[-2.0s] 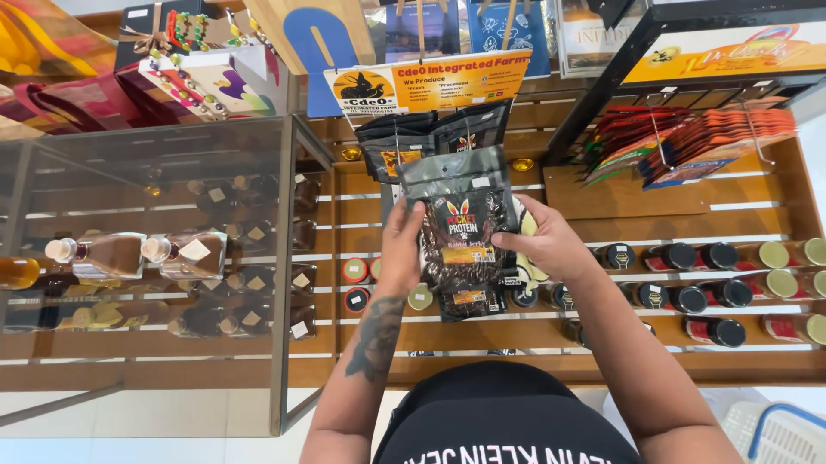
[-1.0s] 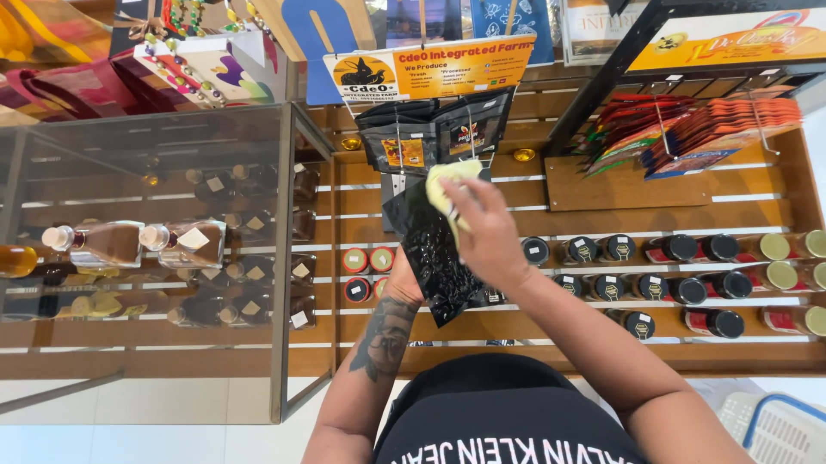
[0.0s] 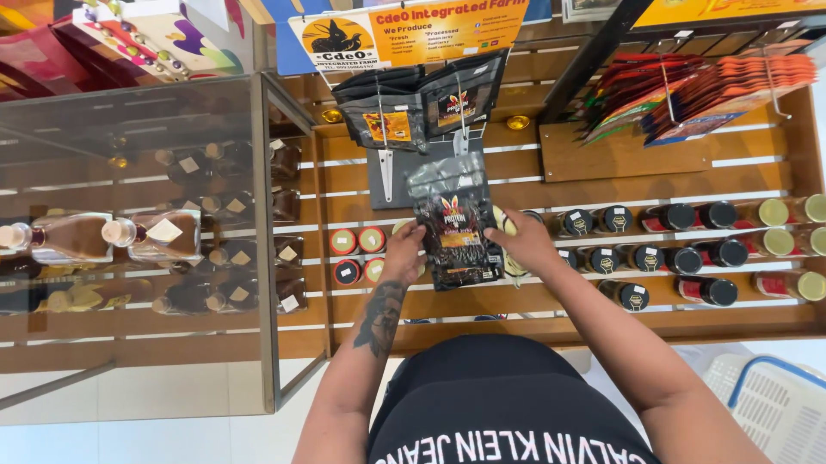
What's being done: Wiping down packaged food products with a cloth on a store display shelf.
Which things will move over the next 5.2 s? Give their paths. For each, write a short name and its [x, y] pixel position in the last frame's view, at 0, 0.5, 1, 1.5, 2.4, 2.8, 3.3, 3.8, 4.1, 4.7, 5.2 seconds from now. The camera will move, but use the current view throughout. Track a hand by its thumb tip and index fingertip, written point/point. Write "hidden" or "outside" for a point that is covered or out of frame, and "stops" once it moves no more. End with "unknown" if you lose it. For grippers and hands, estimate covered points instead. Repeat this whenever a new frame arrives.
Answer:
yellow cloth: [508, 240] [512, 290] [500, 267] [495, 213] [467, 88] [467, 91] [464, 79] [471, 104] stops
black rabbit jerky pouch: [456, 219] [458, 257] [452, 243] [456, 240] [459, 248] stops
black rabbit jerky pouch: [458, 101] [458, 101] [458, 101] [458, 101] [458, 101] [458, 101] [447, 92] [449, 113] [451, 126] [443, 116] [442, 112]
left hand: [422, 227]/[420, 220] [443, 263]/[432, 262] [451, 246]/[428, 239] [452, 211]/[436, 204] [445, 135]/[437, 122] [446, 137]/[438, 123] [445, 138]/[442, 125] [439, 144]/[433, 128] [439, 145]/[431, 128] [436, 148]/[432, 133] [431, 145]/[430, 134]
right hand: [482, 233]/[498, 213] [495, 267]/[500, 260] [489, 243]/[502, 235] [493, 209]/[500, 189] [477, 104]/[465, 57] [477, 101]/[464, 61] [472, 88]/[468, 61] [482, 108]/[480, 91] [480, 113]/[481, 98] [482, 111]/[483, 96] [477, 101]/[472, 92]

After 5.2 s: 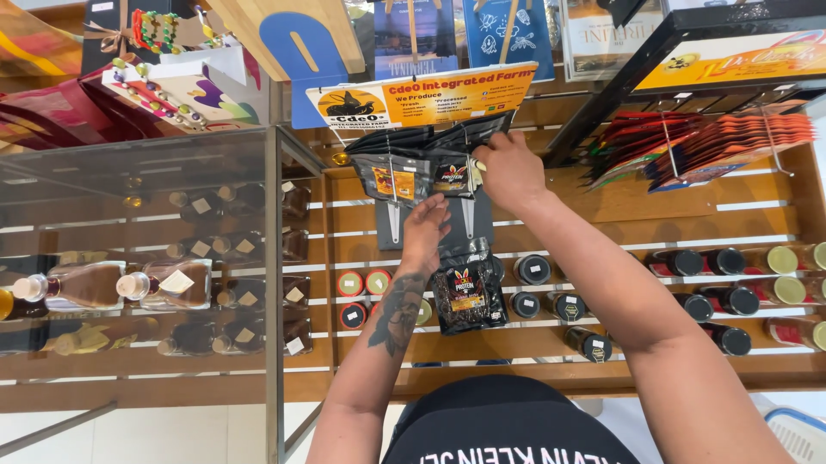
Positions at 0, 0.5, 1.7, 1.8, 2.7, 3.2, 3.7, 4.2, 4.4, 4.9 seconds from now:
yellow cloth: [476, 171] [482, 194] [510, 237] [503, 223] [463, 218] [479, 252] [528, 245] [533, 292] [465, 264] [455, 266]
black rabbit jerky pouch: [452, 174] [457, 189] [463, 248] [455, 243] [462, 253] [427, 230] [450, 249] [467, 241] [429, 272] [405, 260]
left hand: [441, 208]/[440, 195] [435, 215]/[432, 202] [440, 248]/[445, 247] [432, 247]/[439, 244] [406, 241]/[463, 243] [374, 236]/[428, 229] [390, 239]/[445, 239] [421, 249]/[411, 235] [396, 245]/[400, 213] [402, 242]/[411, 224]
right hand: [487, 169]/[482, 160] [490, 187]/[489, 184] [499, 223]/[495, 179] [505, 212]/[506, 178] [453, 261]/[426, 232] [461, 293]/[442, 260] [534, 227]/[537, 208] [507, 267]/[511, 237] [461, 301]/[460, 267] [444, 316]/[420, 288]

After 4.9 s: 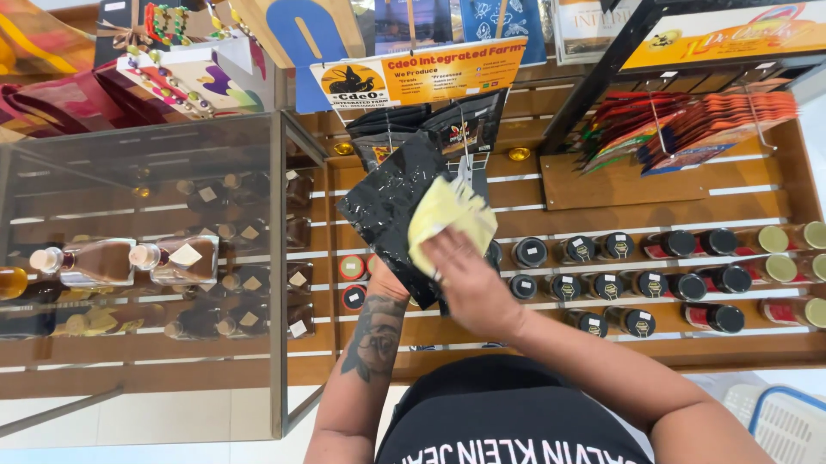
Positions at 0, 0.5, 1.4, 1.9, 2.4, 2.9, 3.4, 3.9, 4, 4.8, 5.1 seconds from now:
yellow cloth: [450, 219] [443, 189] [436, 246] [504, 283] [521, 318] [509, 292] [507, 273] [486, 156] [477, 146] [468, 124] [473, 124]
black rabbit jerky pouch: [403, 217] [397, 218] [416, 215] [459, 251] [473, 278] [464, 261] stops
black rabbit jerky pouch: [465, 129] [465, 129] [465, 129] [465, 129] [465, 129] [465, 129] [465, 129] [465, 129] [465, 129] [465, 129] [448, 113]
left hand: [399, 199]/[408, 188] [382, 218]/[397, 216] [411, 219]/[436, 226] [439, 263]/[436, 259] [446, 291]/[445, 287] [448, 266]/[430, 265] [448, 253]/[434, 251] [448, 187]/[446, 178] [448, 177]/[446, 168] [447, 160]/[446, 151] [445, 166]/[444, 155]
right hand: [442, 270]/[418, 240] [443, 244]/[425, 206] [424, 285]/[428, 242] [490, 261]/[496, 243] [502, 295]/[512, 285] [503, 271]/[511, 262] [508, 256]/[514, 243] [484, 163]/[495, 139] [482, 146]/[491, 113] [481, 129]/[472, 93] [482, 118]/[482, 102]

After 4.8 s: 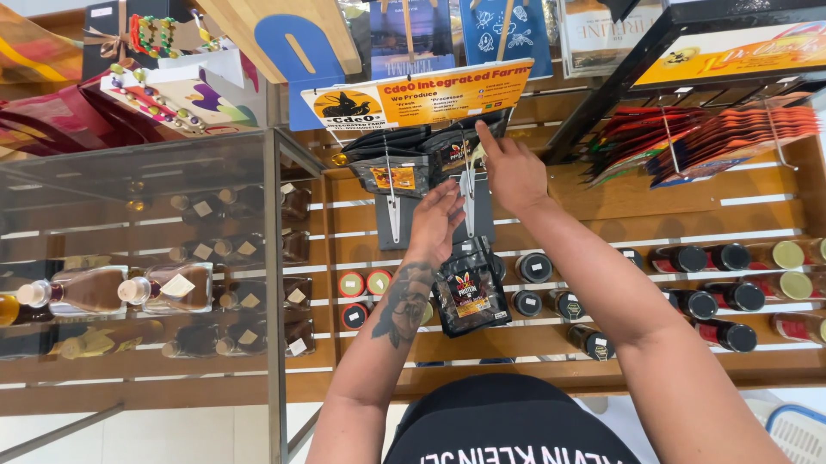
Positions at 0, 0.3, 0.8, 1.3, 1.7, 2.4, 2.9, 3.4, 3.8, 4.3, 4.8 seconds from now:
yellow cloth: [475, 155] [479, 153] [488, 177] [490, 229] [508, 260] [533, 263] [477, 247] [479, 217] [469, 249] [538, 269] [502, 282]
black rabbit jerky pouch: [454, 152] [455, 154] [460, 176] [459, 203] [457, 208] [469, 258] [469, 234] [471, 248] [452, 220] [461, 234] [448, 242]
left hand: [452, 193]/[451, 180] [450, 198]/[449, 185] [441, 206]/[440, 194] [439, 221]/[430, 210] [462, 237]/[438, 210] [442, 255]/[449, 255] [419, 227]/[458, 234] [414, 232]/[461, 233] [401, 229]/[441, 228] [417, 239]/[423, 226] [406, 234]/[402, 196]
right hand: [488, 159]/[480, 123] [490, 148]/[490, 130] [494, 173]/[497, 161] [495, 219]/[494, 208] [497, 233]/[495, 219] [518, 237]/[515, 225] [453, 299]/[438, 268] [448, 268]/[437, 233] [432, 313]/[425, 268] [521, 252]/[518, 217] [482, 289]/[489, 248]

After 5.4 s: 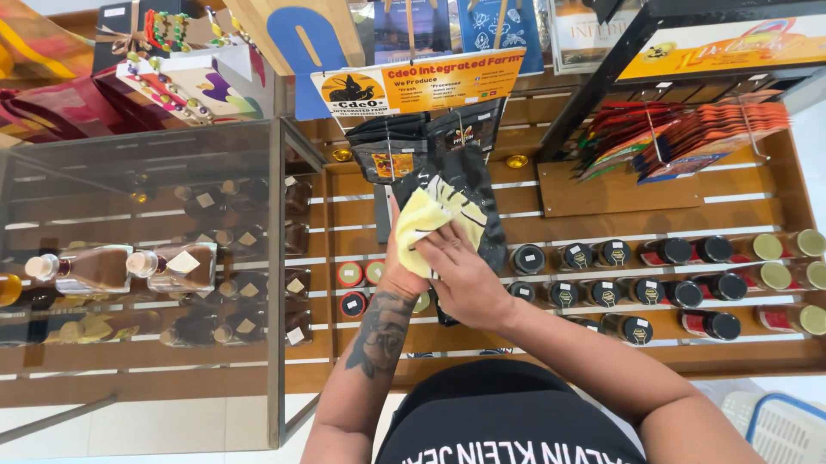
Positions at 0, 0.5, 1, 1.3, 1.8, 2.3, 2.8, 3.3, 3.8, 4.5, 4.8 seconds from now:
yellow cloth: [436, 222] [459, 233] [479, 260] [512, 249] [470, 211] [479, 225] [513, 256] [508, 312] [498, 316] [505, 303] [499, 239]
black rabbit jerky pouch: [454, 206] [430, 200] [446, 214] [450, 220] [448, 200] [437, 191] [437, 222] [457, 273] [460, 269] [460, 264] [457, 260]
left hand: [389, 202]/[440, 200] [377, 194]/[414, 171] [457, 228]/[421, 201] [434, 245]/[431, 234] [432, 222]/[438, 215] [413, 214]/[420, 207] [411, 236]/[417, 230] [442, 275]/[442, 274] [441, 273]/[432, 273] [445, 262]/[429, 258] [446, 224]/[437, 217]
right hand: [426, 272]/[409, 238] [447, 254]/[456, 220] [471, 234]/[465, 213] [486, 223]/[491, 211] [468, 245]/[449, 229] [482, 258]/[463, 235] [500, 244]/[504, 219] [490, 288]/[491, 277] [481, 294]/[484, 280] [494, 271]/[499, 264] [490, 212]/[492, 200]

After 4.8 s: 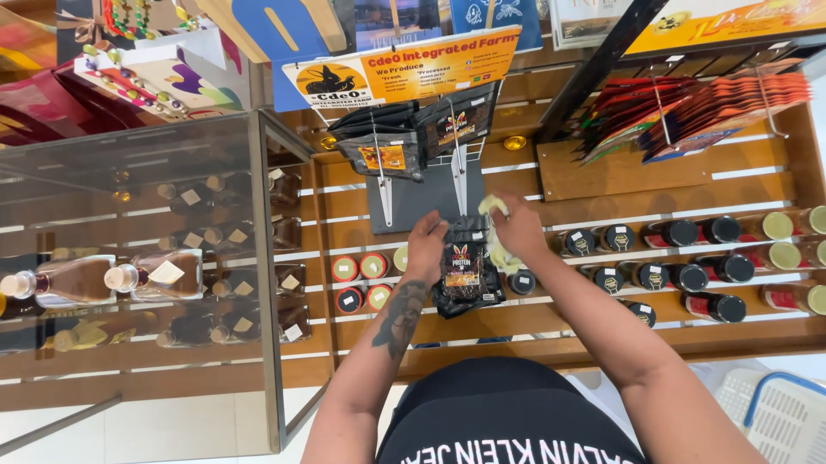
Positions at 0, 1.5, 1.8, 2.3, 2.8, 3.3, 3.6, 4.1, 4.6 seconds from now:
yellow cloth: [499, 236] [475, 134] [476, 139] [466, 145] [475, 162] [483, 179] [488, 188] [518, 200] [510, 231]
black rabbit jerky pouch: [456, 122] [436, 129] [438, 128] [420, 124] [430, 123] [440, 172] [439, 204] [454, 219] [459, 282]
left hand: [444, 222]/[434, 214] [417, 197]/[419, 185] [410, 206]/[411, 193] [408, 214]/[410, 202] [396, 231]/[398, 220] [406, 240]/[409, 227] [412, 250]/[412, 234] [435, 226]/[403, 199] [437, 249]/[441, 239]
right hand: [490, 208]/[492, 195] [482, 114]/[479, 87] [486, 117]/[495, 77] [460, 117]/[437, 82] [464, 89]/[450, 78] [478, 138]/[470, 126] [472, 154]/[463, 148] [487, 166]/[481, 161] [492, 206]/[488, 174]

